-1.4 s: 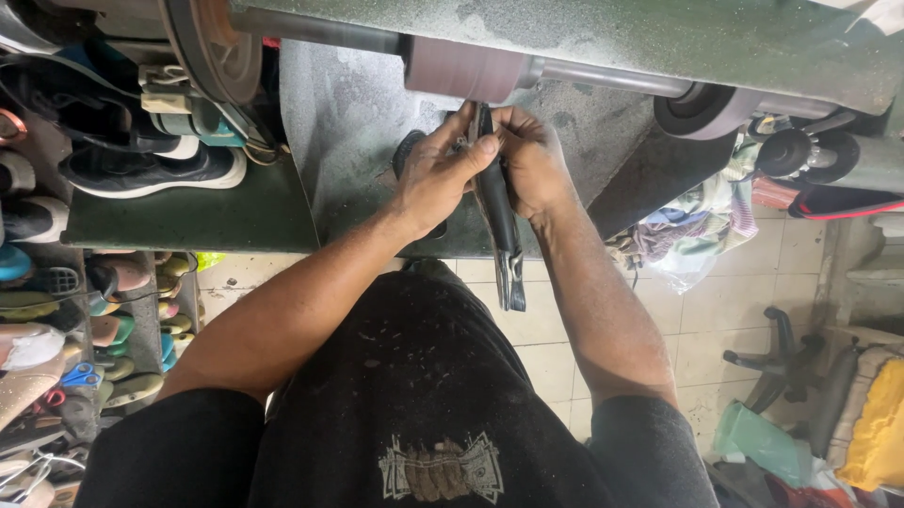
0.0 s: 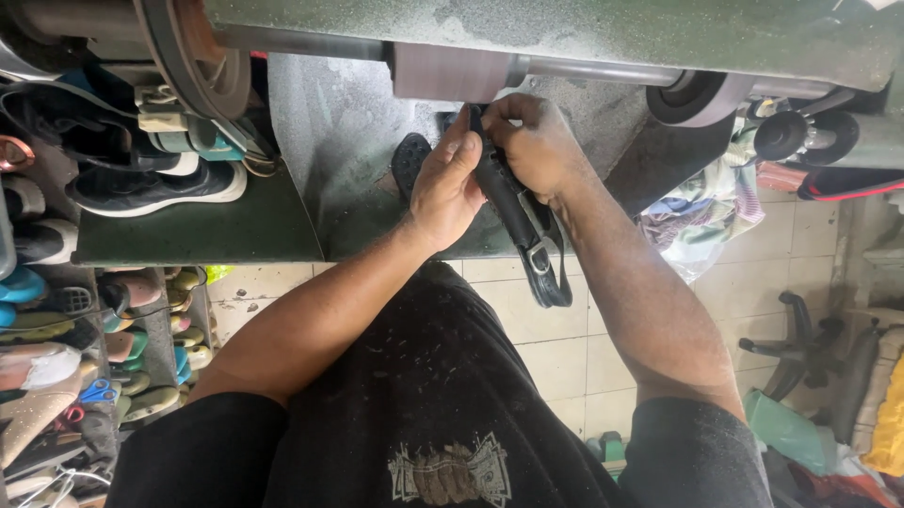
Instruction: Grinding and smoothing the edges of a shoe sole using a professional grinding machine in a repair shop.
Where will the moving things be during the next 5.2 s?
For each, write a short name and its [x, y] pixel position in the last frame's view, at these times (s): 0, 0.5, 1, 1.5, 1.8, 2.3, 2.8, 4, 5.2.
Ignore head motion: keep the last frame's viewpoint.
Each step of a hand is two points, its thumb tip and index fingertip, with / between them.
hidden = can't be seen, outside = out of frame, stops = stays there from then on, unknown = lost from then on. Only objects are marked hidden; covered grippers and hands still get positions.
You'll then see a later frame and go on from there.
black strappy sandal with buckle: [516, 209] [502, 218] [472, 208] [462, 207] [465, 211] [468, 214] [468, 209] [480, 212] [489, 212]
left hand: [470, 139]/[488, 101] [478, 171]/[482, 115] [474, 147]/[455, 107] [478, 133]/[460, 103] [473, 145]/[451, 106] [467, 170]/[449, 115] [470, 161]/[453, 106] [472, 168]/[464, 115] [485, 160]/[465, 108]
right hand: [489, 126]/[483, 129] [481, 147]/[479, 148] [455, 125]/[453, 135] [448, 119]/[445, 129] [454, 126]/[451, 136] [467, 135]/[460, 147] [467, 133]/[461, 144] [468, 134]/[467, 144] [481, 138]/[474, 143]

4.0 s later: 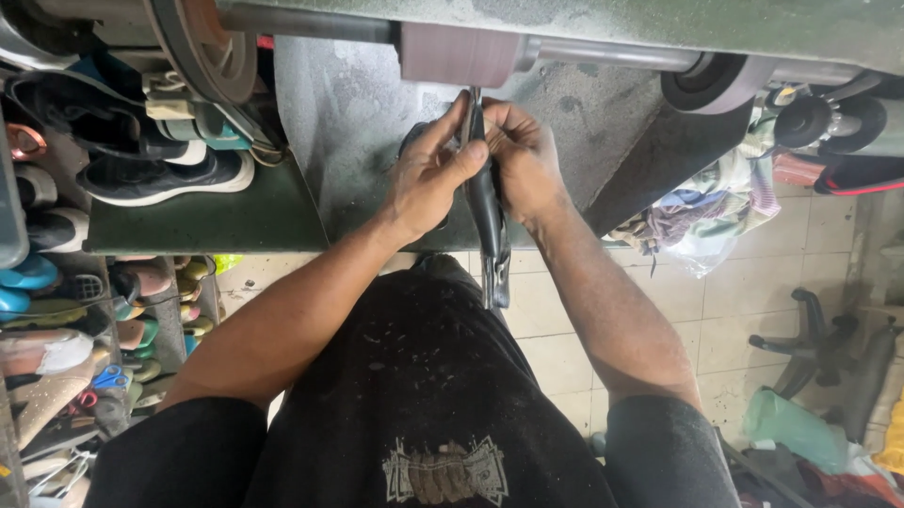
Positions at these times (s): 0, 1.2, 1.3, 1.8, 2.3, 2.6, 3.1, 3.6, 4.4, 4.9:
black strappy sandal with buckle: [484, 202] [494, 202] [491, 207] [472, 221] [474, 217] [466, 204] [494, 205] [488, 203] [489, 198] [476, 212]
left hand: [477, 156]/[469, 102] [490, 147]/[470, 95] [488, 163]/[471, 102] [452, 180]/[478, 138] [453, 185]/[472, 138] [464, 177]/[463, 117] [472, 151]/[477, 106] [474, 161]/[472, 109] [484, 124]/[482, 95] [482, 163]/[473, 112]
right hand: [473, 122]/[472, 131] [486, 125]/[479, 130] [484, 133]/[479, 144] [475, 164]/[483, 163] [468, 159]/[476, 162] [466, 144]/[467, 145] [476, 129]/[478, 133] [477, 138]/[478, 140] [483, 112]/[473, 117] [478, 142]/[475, 150]

